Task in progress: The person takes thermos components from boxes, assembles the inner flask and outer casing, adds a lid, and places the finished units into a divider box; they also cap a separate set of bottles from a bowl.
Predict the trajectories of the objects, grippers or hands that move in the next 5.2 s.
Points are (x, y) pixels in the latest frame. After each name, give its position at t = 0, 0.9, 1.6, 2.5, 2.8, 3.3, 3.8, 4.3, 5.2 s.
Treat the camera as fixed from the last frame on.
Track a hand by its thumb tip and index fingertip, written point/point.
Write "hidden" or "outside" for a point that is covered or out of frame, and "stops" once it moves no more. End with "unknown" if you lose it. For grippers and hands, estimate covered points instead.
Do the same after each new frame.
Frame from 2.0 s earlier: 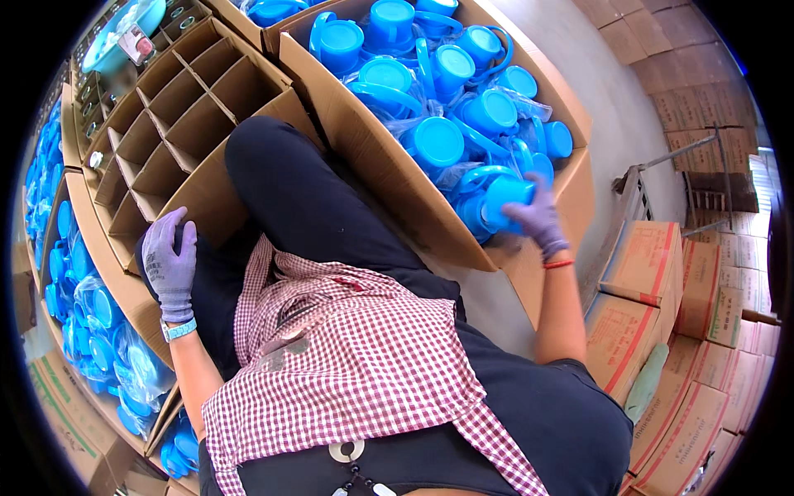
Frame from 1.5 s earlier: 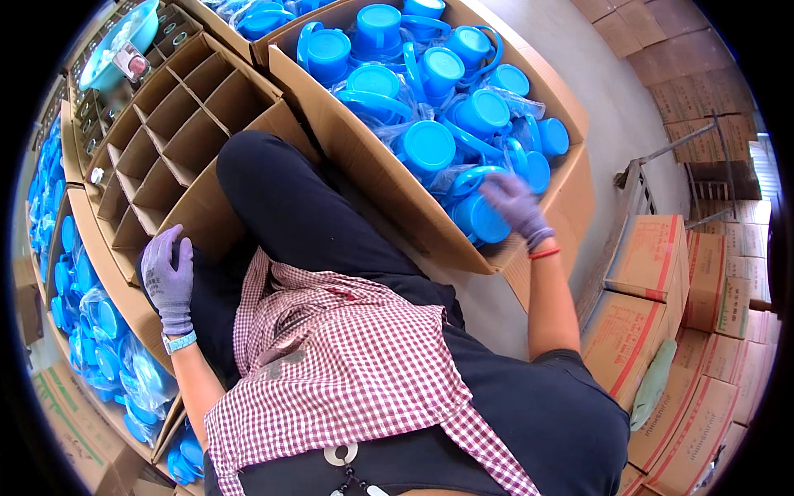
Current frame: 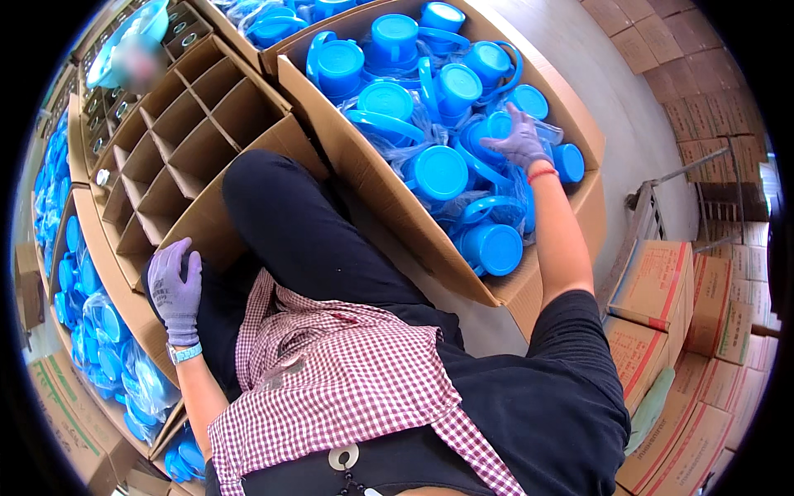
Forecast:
blue thermos casing in plastic bag: (481, 155) (478, 161) (546, 128) (159, 331) (207, 282) (171, 246) (193, 265) (181, 268) (195, 269)
blue thermos cup lid: (498, 131) (495, 134) (673, 74) (236, 127) (280, 392) (163, 334) (194, 91) (147, 125) (147, 125)
blue thermos shoulder with spout: hidden hidden (624, 88) (148, 280) (159, 201) (103, 191) (131, 205) (104, 219) (119, 206)
left hand: (192, 256)/(186, 244) (190, 258)/(183, 246) (238, 248)/(219, 214) (110, 301)/(99, 274) (119, 241)/(135, 200) (83, 290)/(70, 258) (100, 207)/(112, 199) (88, 232)/(107, 194) (86, 253)/(104, 208)
right hand: (492, 141)/(510, 104) (471, 186)/(487, 166) (689, 89)/(688, 81) (286, 150)/(332, 156) (299, 345)/(228, 337) (220, 337)/(155, 265) (205, 114)/(207, 82) (122, 238)/(100, 209) (132, 130)/(127, 159)

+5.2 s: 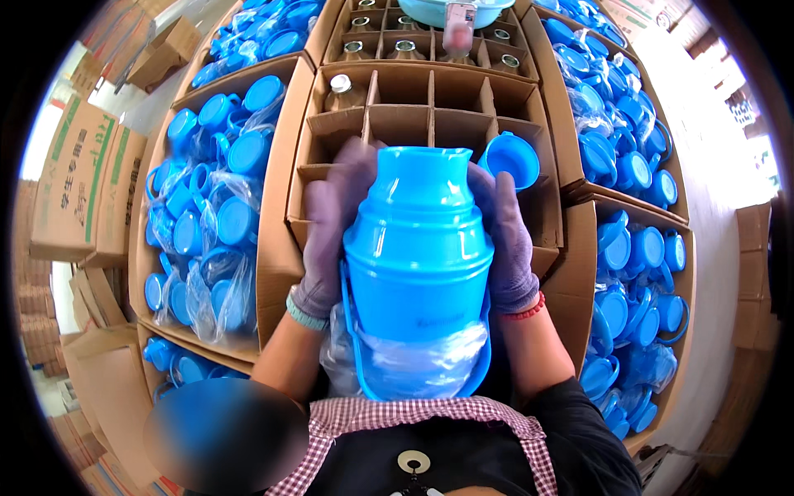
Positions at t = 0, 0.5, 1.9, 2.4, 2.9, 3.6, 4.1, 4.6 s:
blue thermos casing in plastic bag: (417, 322) (427, 320) (418, 317) (457, 306) (439, 294) stops
blue thermos shoulder with spout: (419, 208) (419, 207) (422, 204) (439, 177) (428, 119) (257, 139) (221, 161) (247, 201)
silver glass inner flask with white stopper: (342, 95) (342, 95) (342, 95) (342, 95) (342, 95) (345, 110) (314, 27) (451, 93)
left hand: (337, 208)/(375, 162) (327, 166)/(376, 150) (313, 175)/(369, 153) (337, 275)/(383, 170) (365, 134)/(408, 87) (225, 165)/(253, 123) (187, 177)/(209, 134) (244, 118)/(302, 67)
right hand: (516, 174)/(458, 164) (545, 204)/(506, 146) (527, 187)/(461, 159) (495, 204)/(471, 187) (434, 179)/(419, 153) (344, 106)/(342, 84) outside outside

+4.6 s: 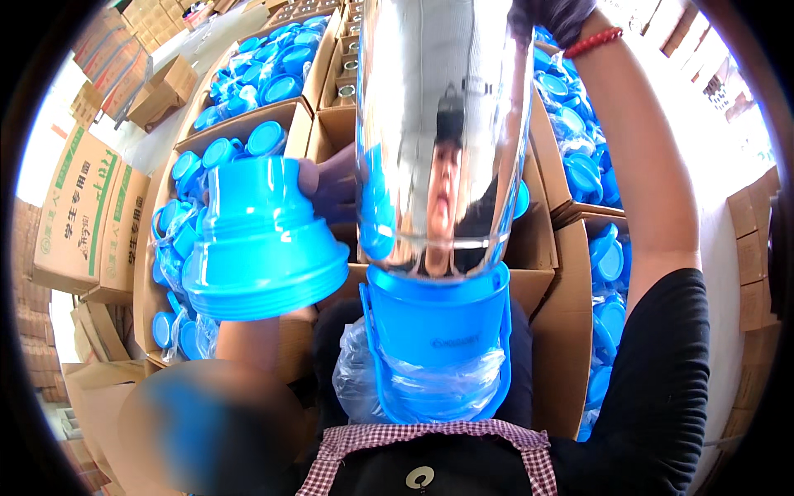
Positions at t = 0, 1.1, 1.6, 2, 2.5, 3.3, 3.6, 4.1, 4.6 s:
blue thermos casing in plastic bag: (437, 341) (437, 341) (441, 352) (441, 357) (436, 356) (442, 359) (446, 352) (435, 358) (420, 341)
blue thermos shoulder with spout: (263, 242) (432, 227) (430, 233) (431, 235) (431, 234) (436, 241) (438, 237) (433, 246) (424, 235)
silver glass inner flask with white stopper: (440, 136) (434, 287) hidden hidden hidden hidden hidden hidden hidden
left hand: (258, 167)/(306, 118) (394, 173)/(442, 170) (399, 186)/(438, 186) (397, 198)/(436, 193) (398, 201)/(428, 185) (429, 227)/(416, 204) (421, 223)/(421, 199) (384, 215)/(415, 217) (406, 239)/(430, 252)
right hand: outside (424, 169)/(416, 142) (431, 209)/(434, 130) (427, 260)/(434, 154) (446, 256)/(444, 148) (487, 257)/(459, 159) (499, 249)/(471, 173) (493, 295)/(493, 283) (420, 332)/(418, 310)

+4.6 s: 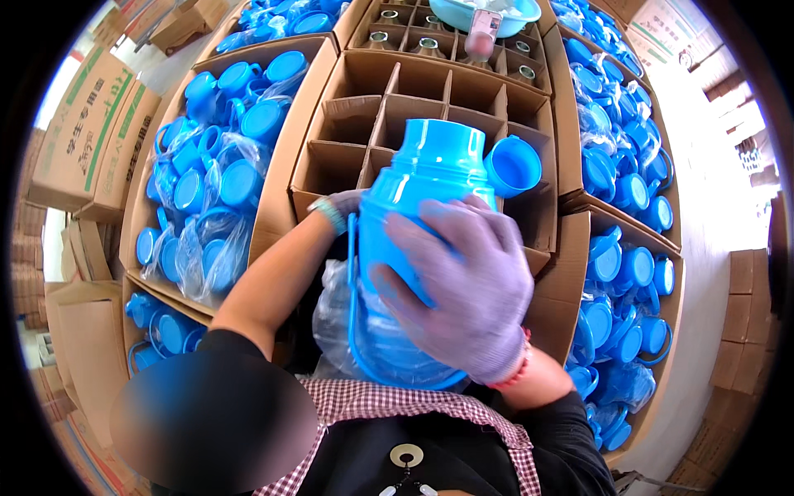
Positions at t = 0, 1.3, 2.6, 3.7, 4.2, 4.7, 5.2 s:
blue thermos casing in plastic bag: (403, 291) outside outside (330, 344) (370, 315) (368, 296) (375, 260)
blue thermos shoulder with spout: (434, 171) outside outside (131, 320) (162, 271) (185, 232) (200, 205)
left hand: (413, 177)/(433, 199) outside/(354, 387) outside/(364, 382) (165, 299)/(205, 258) (187, 270)/(237, 239) (181, 272)/(237, 239) (195, 264)/(249, 224)
right hand: (413, 263)/(416, 236) outside outside (438, 389)/(455, 413) (462, 374)/(484, 376) (481, 334)/(449, 300) (425, 311)/(445, 274)

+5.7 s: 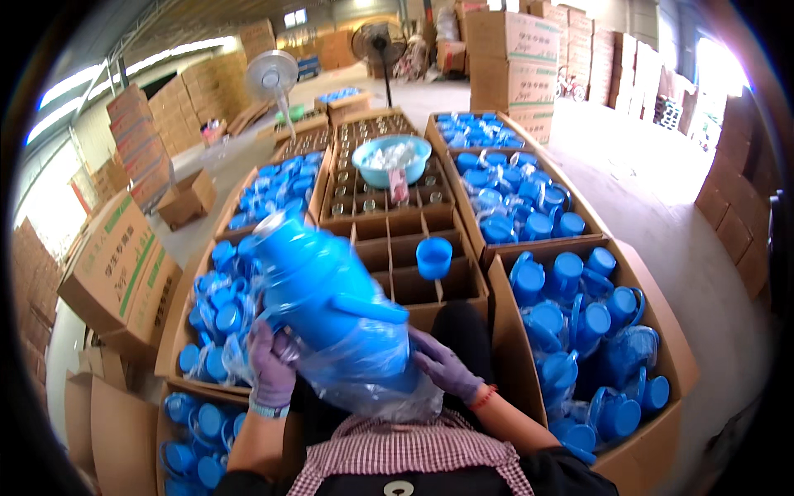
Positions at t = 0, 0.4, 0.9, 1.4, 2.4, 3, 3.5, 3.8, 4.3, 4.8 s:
blue thermos casing in plastic bag: (347, 329) (417, 380) (455, 403) (626, 366) (591, 389) (587, 368) (587, 368) (587, 368) hidden hidden
blue thermos cup lid: (434, 258) (434, 258) (434, 258) (434, 258) (434, 258) (437, 257) (623, 328) (601, 346) hidden hidden
blue thermos shoulder with spout: (292, 252) (484, 371) (526, 436) (665, 398) (607, 371) (598, 334) hidden hidden hidden hidden
cardboard box with dividers: (399, 263) (399, 263) (399, 263) (399, 263) (399, 263) (399, 263) (399, 263) (393, 277) (392, 278) (371, 182)
left hand: (258, 323)/(274, 301) (366, 405)/(381, 348) (557, 368)/(571, 346) (460, 402)/(475, 363) (350, 346)/(350, 323) (439, 272)/(435, 253) (469, 324)/(463, 285) (335, 304)/(328, 279) (312, 313)/(309, 311) (139, 284)/(112, 265)
right hand: (424, 349)/(413, 331) (529, 410)/(525, 329) (496, 459)/(536, 408) (656, 412)/(680, 379) (605, 384)/(593, 360) (496, 351)/(500, 333) (602, 342)/(637, 321) (589, 349)/(607, 328) (473, 303)/(480, 291) (566, 190)/(577, 161)

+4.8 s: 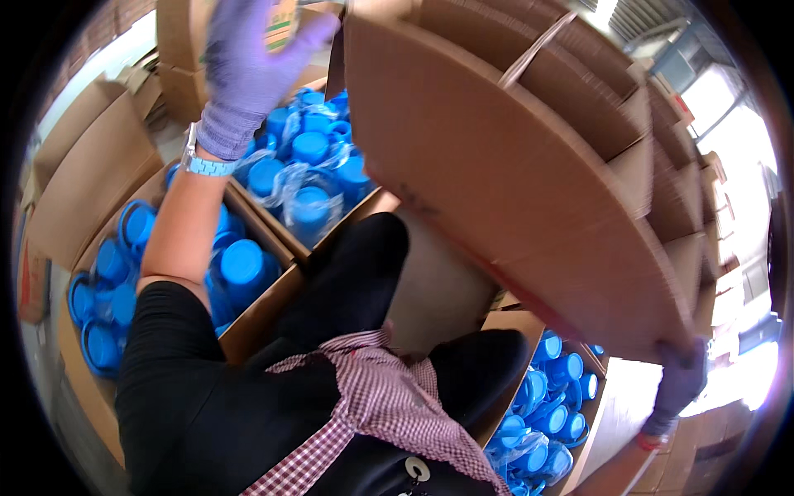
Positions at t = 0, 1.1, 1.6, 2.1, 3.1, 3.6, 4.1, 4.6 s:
cardboard box with dividers: (533, 174) (295, 97) (331, 138) (359, 141) (461, 212) (396, 167) (397, 206) (363, 190)
creased cardboard sheet: hidden hidden hidden hidden (508, 354) (476, 204) hidden hidden
left hand: (338, 46)/outside (263, 209)/(264, 182) (216, 274)/(171, 240) (249, 242)/(163, 188) (354, 171)/(392, 141) (197, 92)/(256, 20) (284, 247)/(278, 207) (248, 200)/(257, 209)
right hand: (664, 349)/(683, 343) (312, 187)/(301, 166) (510, 217)/(519, 219) (365, 115)/(387, 55) (543, 378)/(552, 368) (539, 236)/(541, 224) (491, 297)/(504, 284) (457, 230)/(478, 196)

